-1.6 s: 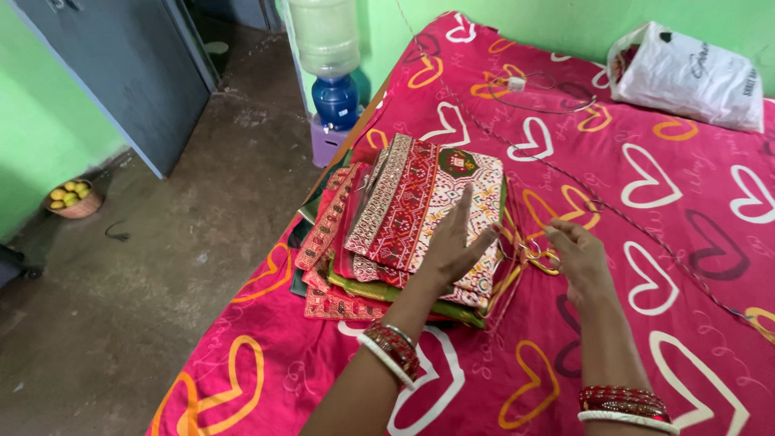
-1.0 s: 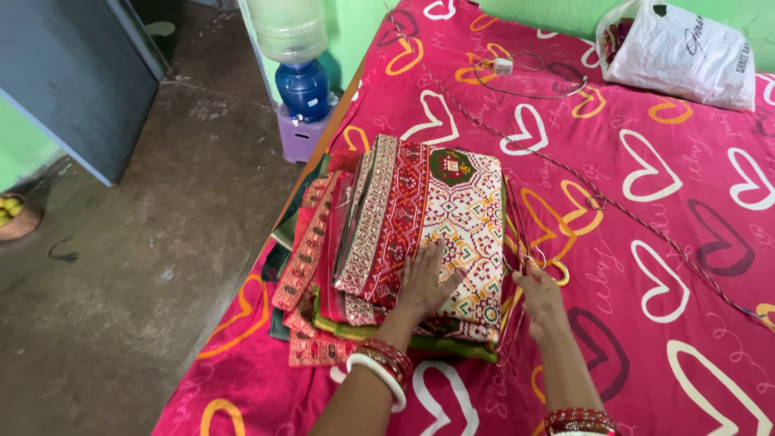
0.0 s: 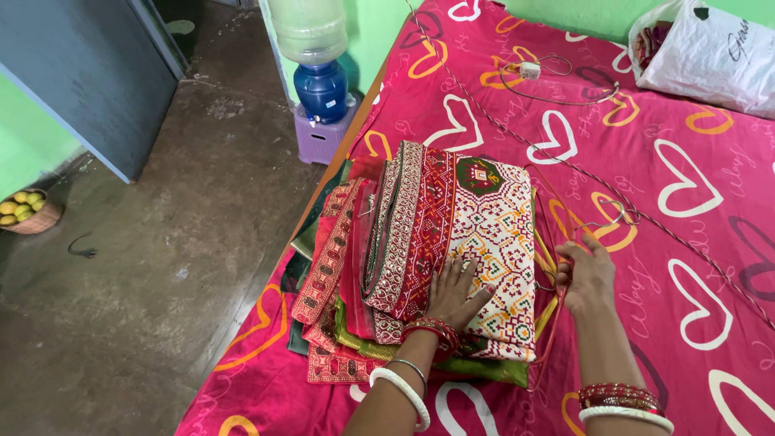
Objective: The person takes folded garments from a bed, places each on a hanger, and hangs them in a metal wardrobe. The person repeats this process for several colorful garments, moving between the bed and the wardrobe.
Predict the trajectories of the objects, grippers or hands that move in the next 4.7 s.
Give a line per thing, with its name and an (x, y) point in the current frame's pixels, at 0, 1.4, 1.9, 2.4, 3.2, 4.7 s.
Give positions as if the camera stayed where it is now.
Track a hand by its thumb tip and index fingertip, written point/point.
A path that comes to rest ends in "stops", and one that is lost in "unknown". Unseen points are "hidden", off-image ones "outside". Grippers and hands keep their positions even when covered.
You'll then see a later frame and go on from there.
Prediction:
white and red patterned saree on a red hanger: (454, 242) (584, 255) outside hidden hidden hidden
left hand: (493, 291)/(472, 258) (627, 210)/(589, 156) outside unknown
right hand: (565, 249)/(584, 235) (686, 89)/(661, 90) outside outside unknown

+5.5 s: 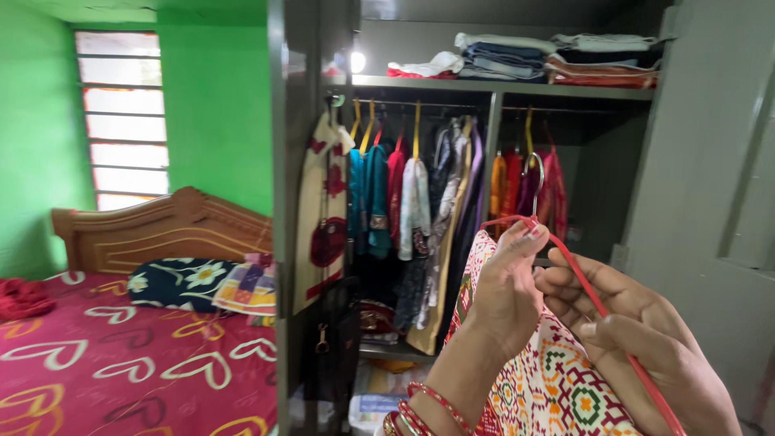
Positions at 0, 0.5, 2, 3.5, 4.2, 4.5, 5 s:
white and red patterned saree on a red hanger: (533, 369) (538, 331) (598, 227) (552, 174) (541, 163) stops
left hand: (539, 234)/(535, 218) (563, 247)/(571, 230) (603, 217)/(598, 202) (544, 169)/(534, 164) (539, 171)/(532, 166) (541, 172)/(534, 167) (543, 175)/(538, 169)
right hand: (593, 321)/(554, 266) (609, 304)/(591, 258) (633, 200)/(629, 179) (563, 159)/(559, 148) (547, 139)/(543, 132) (544, 141)/(541, 135) (546, 133)/(540, 132)

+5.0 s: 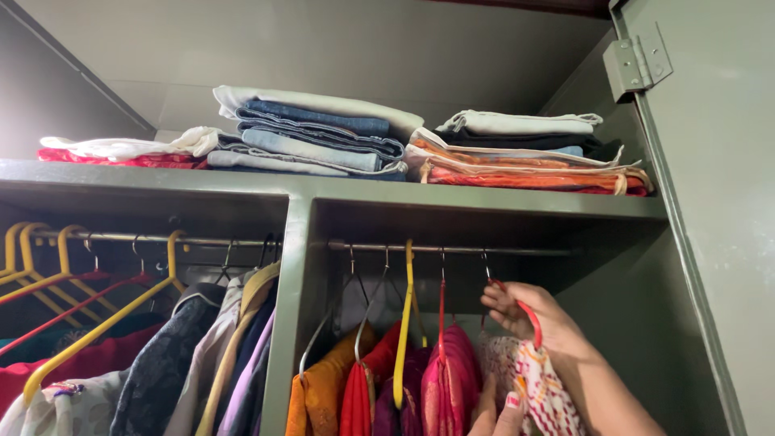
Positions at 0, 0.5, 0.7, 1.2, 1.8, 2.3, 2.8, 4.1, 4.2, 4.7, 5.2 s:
white and red patterned saree on a red hanger: (530, 385) (540, 399) (554, 406) (547, 413) outside outside outside hidden hidden hidden hidden
left hand: (540, 411)/(519, 387) (552, 419)/(533, 379) outside/(524, 381) outside/(482, 361) outside/(470, 380) outside/(491, 380) outside unknown
right hand: (508, 285)/(493, 286) (519, 285)/(497, 307) (534, 302)/(507, 331) (543, 334)/(529, 369) (558, 348)/(541, 389) (554, 380)/(537, 367) outside unknown

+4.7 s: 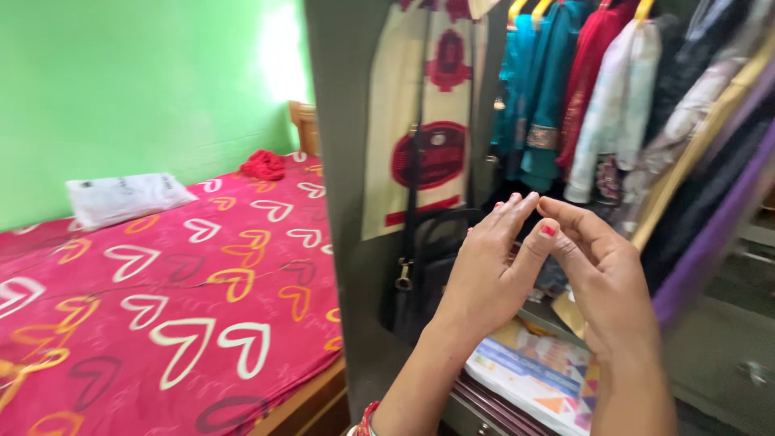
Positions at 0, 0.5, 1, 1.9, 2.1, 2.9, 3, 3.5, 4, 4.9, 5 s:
left hand: (548, 227)/(534, 194) (370, 235)/(374, 209) (286, 283)/(274, 251) outside outside outside outside outside outside outside outside
right hand: (550, 230)/(542, 205) (430, 234)/(420, 209) (326, 264)/(309, 244) outside outside outside outside outside outside (58, 382)/(80, 375) (56, 388)/(73, 384)

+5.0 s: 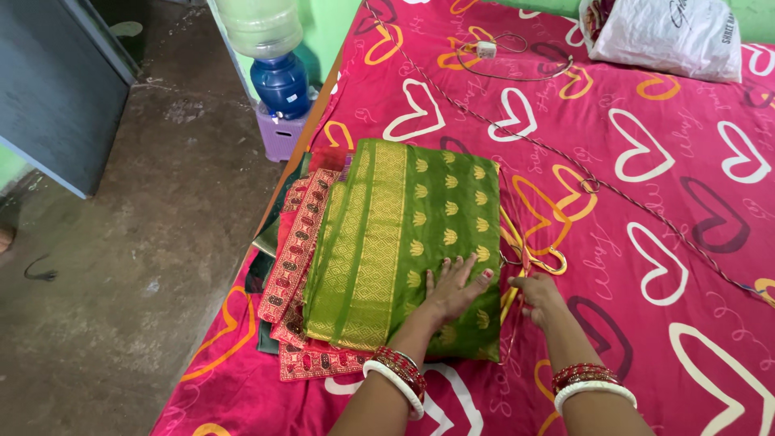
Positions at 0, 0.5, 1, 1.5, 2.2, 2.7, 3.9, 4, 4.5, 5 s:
green and gold saree on a red hanger: (407, 248) (408, 251) (406, 249) (582, 234) hidden hidden hidden hidden hidden hidden
left hand: (490, 276)/(472, 252) (488, 267)/(472, 253) (527, 221)/(506, 204) (706, 202)/(611, 86) outside unknown
right hand: (509, 278)/(517, 280) (533, 261)/(534, 255) (532, 190)/(520, 185) (632, 56)/(615, 55) outside unknown

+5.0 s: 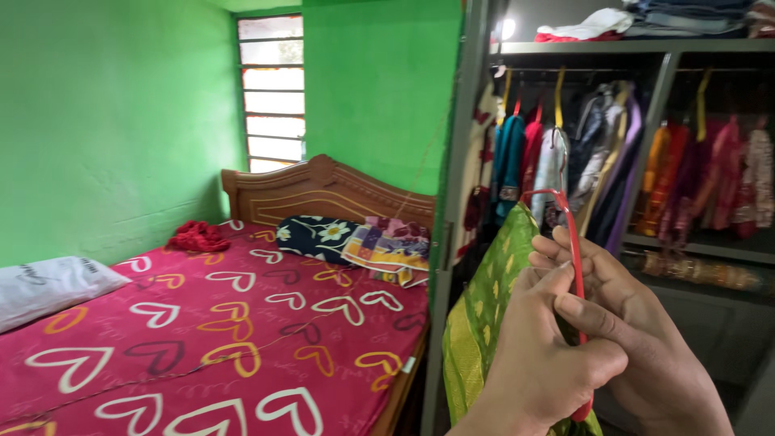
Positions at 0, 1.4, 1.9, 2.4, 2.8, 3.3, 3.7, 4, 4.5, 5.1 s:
white and red patterned saree on a red hanger: (757, 176) (757, 176) (757, 176) (757, 176) (757, 176) (757, 176) (757, 176) (695, 134) (701, 131) (705, 134)
green and gold saree on a red hanger: (503, 327) (686, 283) (698, 246) (743, 219) (746, 206) outside outside (767, 166) (737, 154) (734, 144)
left hand: (612, 352)/(608, 293) outside (757, 264)/(773, 229) outside (768, 204)/outside (748, 159)/(770, 156) (765, 152)/outside (742, 153)/(740, 153) (727, 150)/(726, 144) (712, 139)/(714, 123)
right hand: (566, 293)/(549, 244) (766, 287)/(774, 245) (762, 260)/outside outside outside outside outside outside (753, 130)/(756, 113) (751, 120)/(748, 105)

